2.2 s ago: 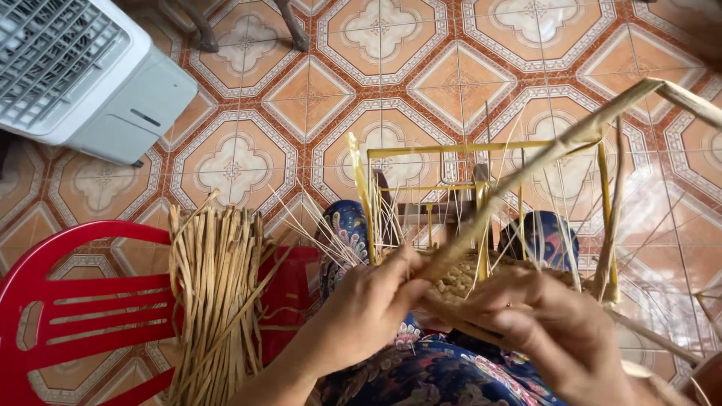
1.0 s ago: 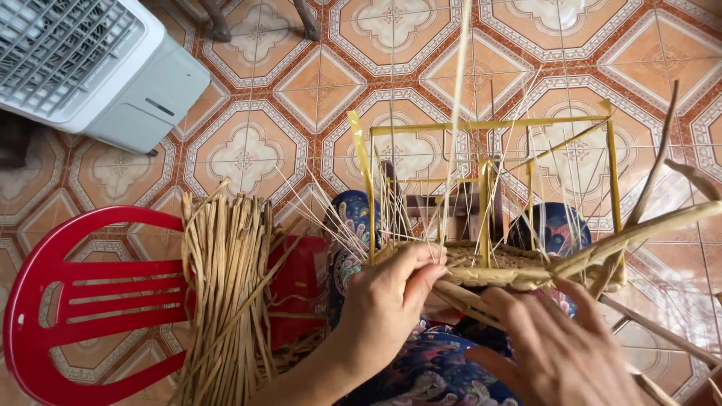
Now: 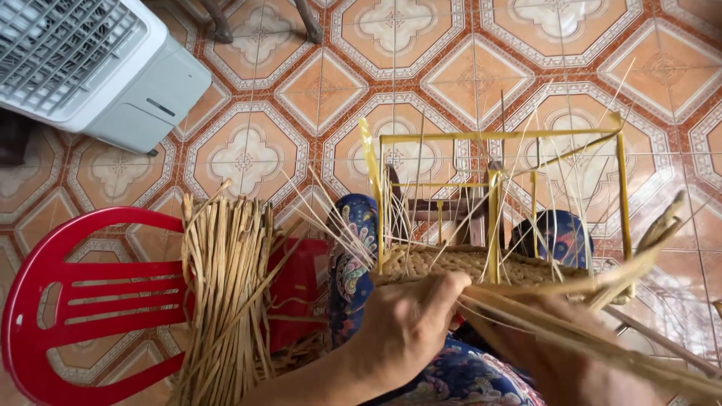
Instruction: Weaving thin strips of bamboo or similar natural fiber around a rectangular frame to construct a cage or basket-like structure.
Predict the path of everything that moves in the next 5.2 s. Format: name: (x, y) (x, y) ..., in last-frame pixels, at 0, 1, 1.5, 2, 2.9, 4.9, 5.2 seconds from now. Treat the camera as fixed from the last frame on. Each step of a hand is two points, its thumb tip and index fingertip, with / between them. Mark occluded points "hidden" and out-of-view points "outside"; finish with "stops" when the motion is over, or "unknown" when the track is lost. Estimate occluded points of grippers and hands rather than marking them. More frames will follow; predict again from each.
long dried fiber weaving strand: (626, 271) (558, 230) (624, 219) (591, 324) (569, 277) (544, 281) (574, 213)
long dried fiber weaving strand: (598, 344) (592, 319) (599, 302) (519, 340) (561, 294) hidden hidden
narrow tan fiber weaving strand: hidden (506, 321) (539, 356) (529, 347) (512, 332) (557, 323) (515, 341)
left hand: (453, 285)/(458, 284) (456, 289)/(450, 279) (462, 300)/(446, 280) (464, 289)/(465, 285) (470, 269)/(482, 269) (502, 313)/(487, 260) (491, 282)/(476, 282)
right hand: (518, 331)/(506, 298) (507, 288)/(480, 264) (455, 305)/(460, 272) (589, 280)/(613, 244) (563, 286)/(578, 252) (632, 261)/(631, 234) (525, 279)/(540, 253)

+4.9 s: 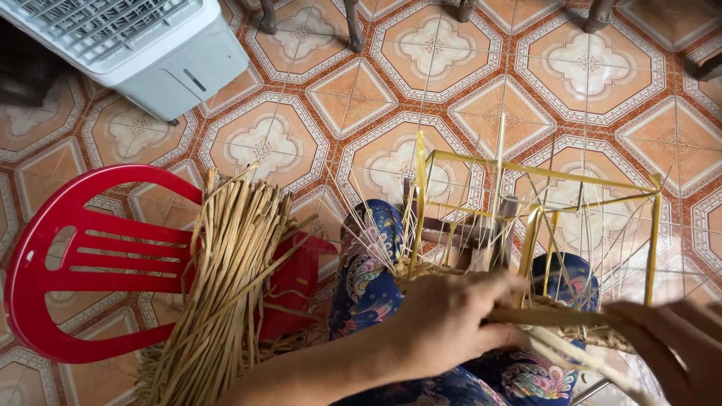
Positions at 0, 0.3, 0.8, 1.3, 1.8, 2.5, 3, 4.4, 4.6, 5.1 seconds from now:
yellow rectangular basket frame with partial weaving: (530, 250) (523, 249) (518, 244) (519, 241) (532, 249) (536, 253) (515, 244) (522, 248) (531, 243) (524, 242)
long dried fiber weaving strand: (564, 318) (608, 259) (557, 157) (474, 174) (460, 162) (467, 202) (450, 195) (642, 366) (669, 364) outside
long dried fiber weaving strand: hidden hidden (532, 336) (572, 344) (592, 359) (608, 375) (588, 359) (619, 387) (600, 386) (664, 303)
narrow tan fiber weaving strand: (581, 359) (531, 369) (517, 368) (531, 357) (552, 373) (556, 380) (542, 370) (544, 379) (559, 383) (657, 383)
left hand: (526, 340)/(519, 286) (516, 309)/(500, 306) (498, 298)/(488, 286) (499, 292)/(497, 265) (510, 318)/(523, 285) (502, 317)/(519, 289) (484, 288)/(482, 261) (479, 304)/(496, 279) (502, 346)/(523, 303) (523, 320)/(523, 304)
right hand: (647, 316)/(650, 291) (545, 313)/(565, 291) (525, 297)/(528, 264) (538, 273)/(534, 263) (567, 275)/(545, 265) (599, 287)/(583, 276) (550, 279)/(534, 240) (685, 403)/(649, 379) outside/(648, 393) (650, 364)/(617, 351)

